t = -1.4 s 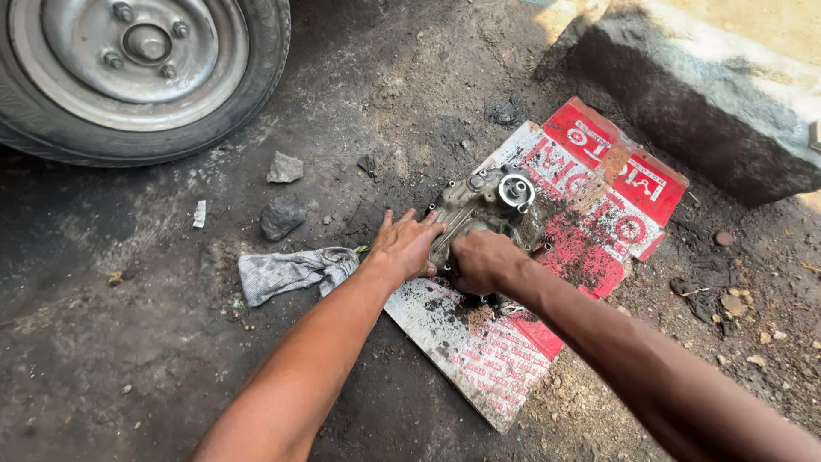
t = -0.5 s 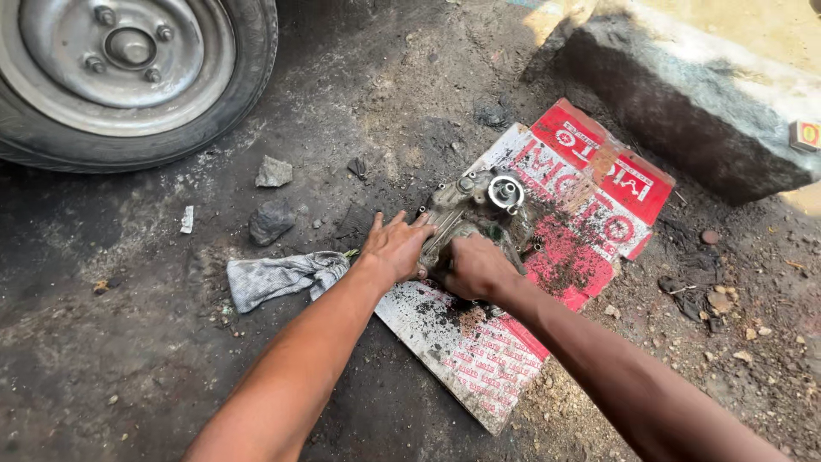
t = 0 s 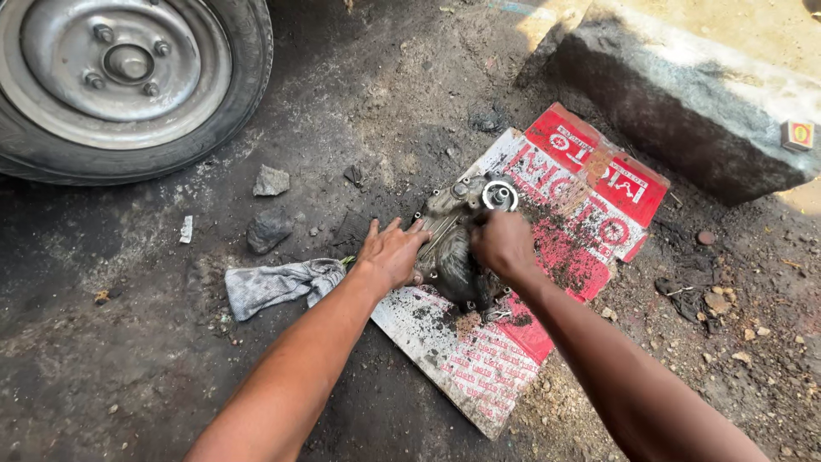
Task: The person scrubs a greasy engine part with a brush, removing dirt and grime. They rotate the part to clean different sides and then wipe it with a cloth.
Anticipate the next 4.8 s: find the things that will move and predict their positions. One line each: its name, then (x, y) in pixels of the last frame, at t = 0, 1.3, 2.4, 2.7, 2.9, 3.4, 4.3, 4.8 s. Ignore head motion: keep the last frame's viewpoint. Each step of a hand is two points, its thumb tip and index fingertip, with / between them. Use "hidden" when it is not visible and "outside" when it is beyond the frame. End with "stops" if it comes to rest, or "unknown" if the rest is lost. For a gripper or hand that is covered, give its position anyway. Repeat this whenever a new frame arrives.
right hand: (475, 228)/(474, 227) (464, 224)/(464, 227) (464, 212)/(468, 218) (470, 198)/(473, 204) (458, 205)/(459, 207) (472, 212)/(469, 219) (468, 211)/(474, 215) (476, 211)/(476, 210)

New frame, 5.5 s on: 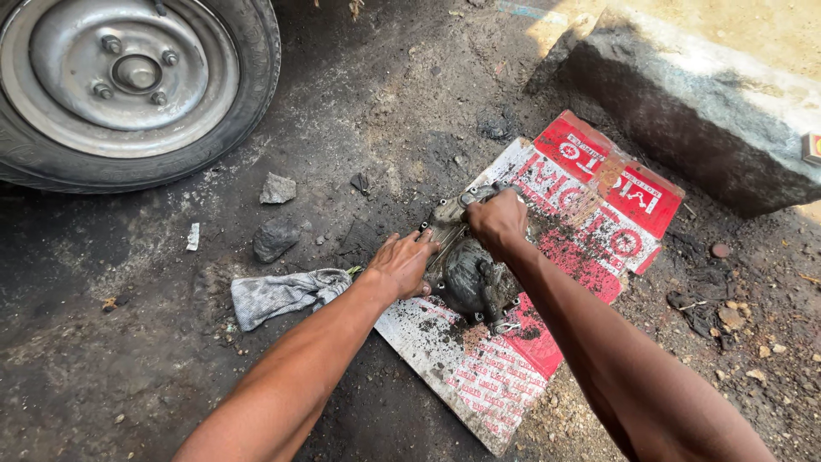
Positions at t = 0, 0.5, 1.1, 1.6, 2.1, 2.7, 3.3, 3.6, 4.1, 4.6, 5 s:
left hand: (423, 290)/(436, 244) (425, 291)/(439, 244) (425, 294)/(436, 245) (426, 292)/(433, 248) (426, 290)/(435, 245) (426, 289)/(423, 260) (430, 290)/(430, 253) (426, 291)/(425, 263) (428, 294)/(431, 253) (425, 288)/(437, 250) (407, 287)/(389, 229)
right hand: (485, 213)/(489, 215) (484, 208)/(487, 217) (481, 229)/(480, 234) (485, 217)/(489, 220) (482, 207)/(495, 214) (480, 219)/(493, 226) (478, 204)/(494, 209) (476, 208)/(489, 218) (481, 217)/(494, 224) (472, 256)/(475, 251) (545, 260)/(544, 261)

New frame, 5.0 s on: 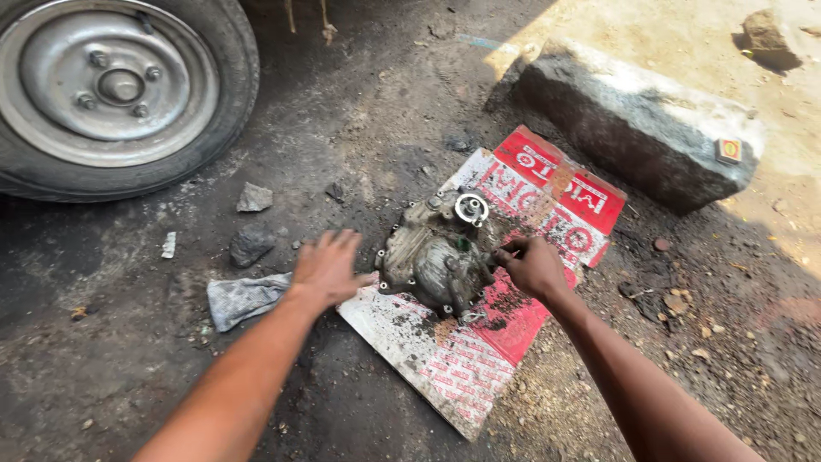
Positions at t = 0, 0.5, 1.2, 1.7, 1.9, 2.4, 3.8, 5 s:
greasy metal engine cover: (436, 257) (436, 257) (435, 253) (436, 253) (447, 250) (508, 137) (516, 187) (487, 251)
grey cloth rag: (246, 299) (282, 277) (348, 275) (351, 264) (363, 263) (397, 217) (413, 198) (400, 252)
left hand: (374, 283)/(356, 231) (309, 256)/(304, 240) (374, 252)/(361, 251) (388, 238)/(381, 248) (416, 238)/(405, 246) (457, 178)/(427, 149) (436, 228)/(455, 221) (427, 282)/(426, 277)
right hand: (497, 253)/(497, 255) (532, 285)/(538, 283) (491, 208)/(490, 200) (509, 208)/(495, 208) (518, 207)/(504, 205) (587, 143)/(586, 137) (604, 191)/(615, 196) (549, 224)/(553, 240)

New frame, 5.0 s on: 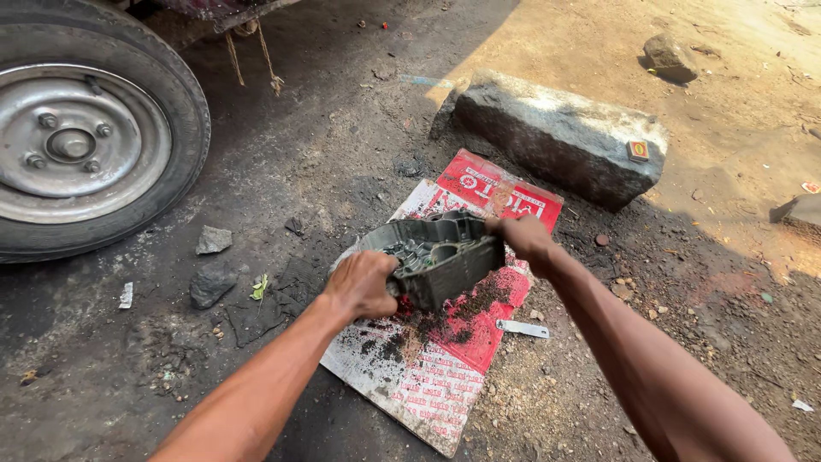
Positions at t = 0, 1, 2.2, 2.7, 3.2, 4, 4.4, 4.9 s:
greasy metal engine cover: (434, 257) (397, 302) (389, 294) (388, 294) (389, 298) stops
grey cloth rag: (344, 261) (327, 343) (337, 336) (339, 341) stops
flat metal scraper blade: (523, 329) (518, 326) (434, 313) (422, 308) (431, 300) (425, 314) (417, 322) (432, 304)
left hand: (379, 292)/(378, 288) (346, 333)/(322, 313) (370, 313)/(338, 298) (375, 313)/(342, 267) stops
right hand: (487, 226)/(494, 242) (520, 329)/(532, 332) (430, 307)/(432, 309) (418, 313)/(418, 314) (435, 295)/(435, 297) (433, 308)/(433, 308) (426, 322)/(425, 322) (435, 301)/(434, 300)

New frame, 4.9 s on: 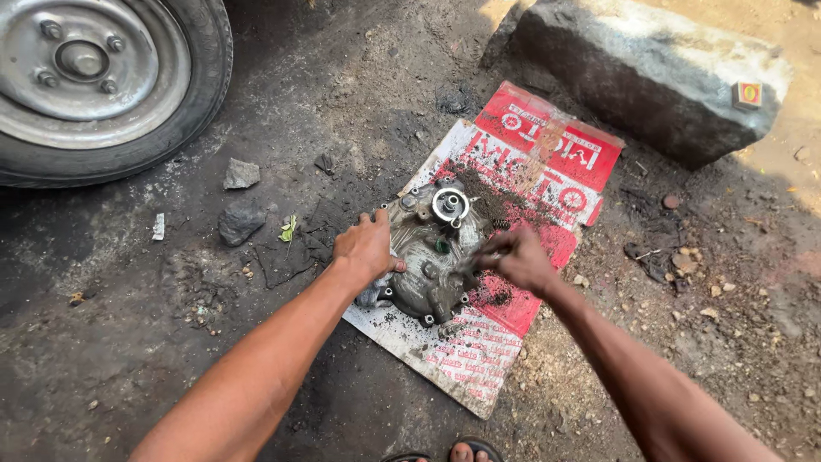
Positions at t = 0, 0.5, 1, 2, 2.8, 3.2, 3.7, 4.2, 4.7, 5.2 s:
greasy metal engine cover: (430, 254) (430, 253) (432, 243) (436, 240) (438, 236) (437, 237) stops
grey cloth rag: (369, 296) (369, 294) (372, 284) stops
flat metal scraper blade: (472, 263) (505, 229) (498, 219) (495, 210) (494, 209) (496, 213) (481, 212) (482, 206) (480, 209) (487, 213)
left hand: (406, 270)/(376, 222) (407, 268)/(380, 217) (407, 263)/(387, 189) (409, 261)/(392, 184) stops
right hand: (476, 260)/(475, 259) (500, 234)/(506, 236) (503, 221)/(502, 220) (494, 206)/(496, 213) (499, 206)/(497, 212) (508, 209)/(499, 215) (489, 210)/(487, 212) (491, 209)/(492, 209) (487, 209)/(491, 210) (489, 215)/(491, 219)

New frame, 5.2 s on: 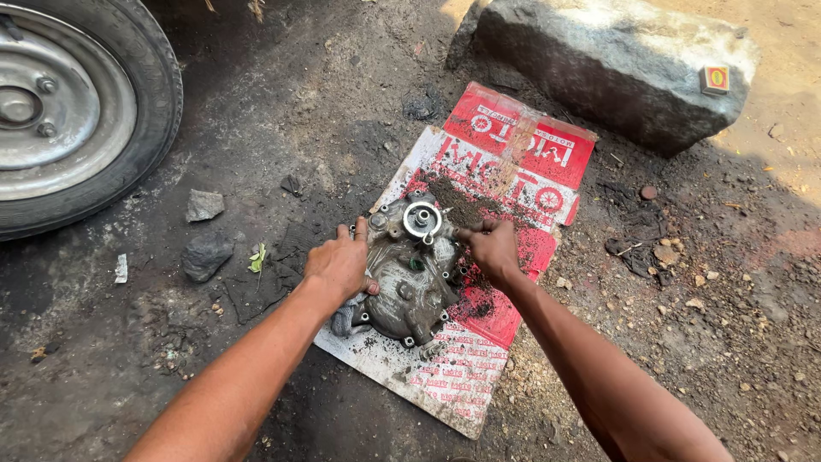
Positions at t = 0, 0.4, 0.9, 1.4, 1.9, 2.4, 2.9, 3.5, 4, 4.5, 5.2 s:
greasy metal engine cover: (407, 272) (412, 275) (412, 275) (412, 275) (412, 275) (395, 258) (403, 249) (409, 248) (374, 266) (386, 250) (380, 248)
grey cloth rag: (344, 318) (335, 318) (321, 309) (310, 232) (421, 228) (418, 258) (378, 239) (367, 262) hidden hidden hidden
flat metal scraper blade: (457, 234) (491, 237) (517, 246) (524, 247) (518, 246) (525, 261) (542, 247) (530, 219) (452, 202) (458, 198) (442, 196)
left hand: (379, 294)/(357, 216) (345, 292)/(345, 265) (358, 301)/(350, 301) (362, 211)/(367, 199) (454, 191)/(443, 168) (468, 272)/(464, 276) (434, 209)/(439, 197) (433, 215)/(427, 199) (414, 251)/(375, 232) (413, 245)/(376, 220) (414, 245)/(373, 226)
right hand: (459, 236)/(461, 240) (498, 239)/(502, 251) (518, 247)/(522, 255) (522, 248)/(522, 256) (518, 249)/(521, 253) (522, 263)/(527, 265) (547, 248)/(550, 253) (540, 224)/(537, 227) (467, 211)/(459, 219) (469, 203)/(464, 208) (458, 206)/(465, 216)

